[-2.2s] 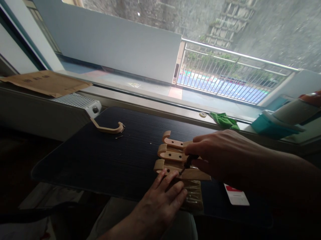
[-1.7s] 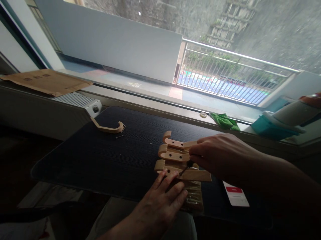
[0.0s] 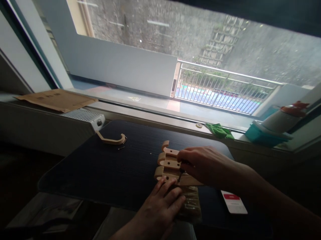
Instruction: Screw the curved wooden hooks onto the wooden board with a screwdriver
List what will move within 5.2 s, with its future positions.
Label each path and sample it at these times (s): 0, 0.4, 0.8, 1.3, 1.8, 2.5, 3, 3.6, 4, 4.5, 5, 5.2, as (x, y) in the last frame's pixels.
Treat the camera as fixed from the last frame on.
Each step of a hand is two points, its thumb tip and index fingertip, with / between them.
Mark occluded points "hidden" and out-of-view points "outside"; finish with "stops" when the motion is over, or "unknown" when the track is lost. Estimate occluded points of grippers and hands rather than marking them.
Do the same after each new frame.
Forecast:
left hand: (174, 221)/(188, 199) (174, 215)/(187, 201) (174, 216)/(189, 208) (174, 215)/(189, 207) (175, 218)/(189, 210) (175, 219)/(188, 211) (175, 219)/(189, 210) (175, 216)/(189, 207) (173, 215)/(189, 202) stops
right hand: (184, 164)/(182, 166) (179, 160)/(182, 162) (184, 160)/(186, 160) (186, 165)/(187, 162) (182, 161)/(188, 161) (179, 163)/(184, 161) (183, 163)/(188, 163) (179, 162)/(183, 162) (183, 165)/(184, 163) (185, 166)/(187, 163) (185, 167)/(185, 166) (180, 165)/(184, 165)

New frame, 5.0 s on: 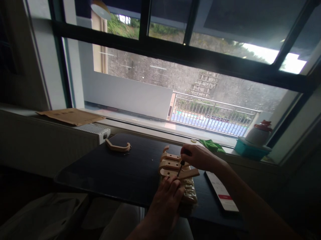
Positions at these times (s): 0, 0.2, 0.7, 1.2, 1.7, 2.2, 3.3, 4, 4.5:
small black-handled screwdriver: (182, 163) (181, 163) (182, 164) (183, 163) (182, 164) (181, 164) (182, 164) (182, 167) (192, 181)
right hand: (182, 157)/(183, 157) (179, 155)/(182, 157) (180, 156)/(182, 157) (183, 158)/(184, 157) (181, 155)/(183, 155) (179, 158)/(181, 158) (179, 156)/(183, 158) (181, 160)/(184, 163) (195, 182)/(185, 182)

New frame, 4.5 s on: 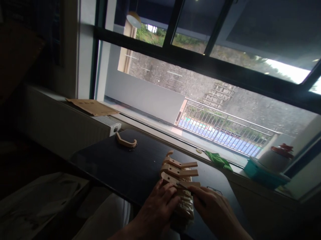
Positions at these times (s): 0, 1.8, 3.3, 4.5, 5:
small black-handled screwdriver: (193, 193) hidden (187, 172) (182, 173) (184, 173)
left hand: (165, 218)/(183, 200) (173, 218)/(183, 202) (164, 217)/(180, 197) (165, 213)/(181, 195) (165, 211)/(182, 197)

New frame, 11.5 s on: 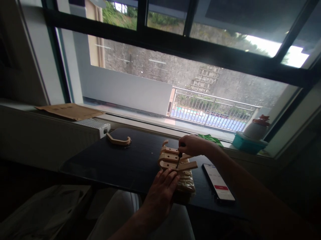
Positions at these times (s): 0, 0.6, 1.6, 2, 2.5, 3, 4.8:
left hand: (169, 193)/(182, 177) (168, 193)/(181, 177) (169, 193)/(181, 177) (169, 193)/(181, 177) (169, 195)/(180, 178) (167, 196)/(181, 178) (169, 185)/(178, 179)
right hand: (179, 150)/(180, 151) (179, 154)/(179, 151) (181, 154)/(180, 152) (180, 152)/(181, 151) (182, 156)/(180, 154) (184, 157)/(183, 154) (183, 155)/(180, 158)

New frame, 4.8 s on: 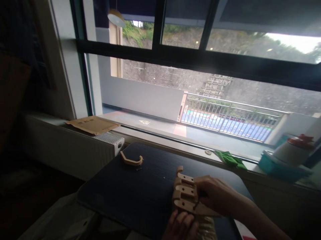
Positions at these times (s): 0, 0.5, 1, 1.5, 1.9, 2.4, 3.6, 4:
left hand: (186, 230)/(197, 225) outside/(201, 227) stops
right hand: (205, 199)/(200, 201) (207, 202)/(202, 199) (205, 202)/(200, 195) (198, 197)/(199, 189) (200, 200)/(201, 193) (203, 199)/(201, 195) (201, 197)/(202, 192) (203, 195)/(203, 192)

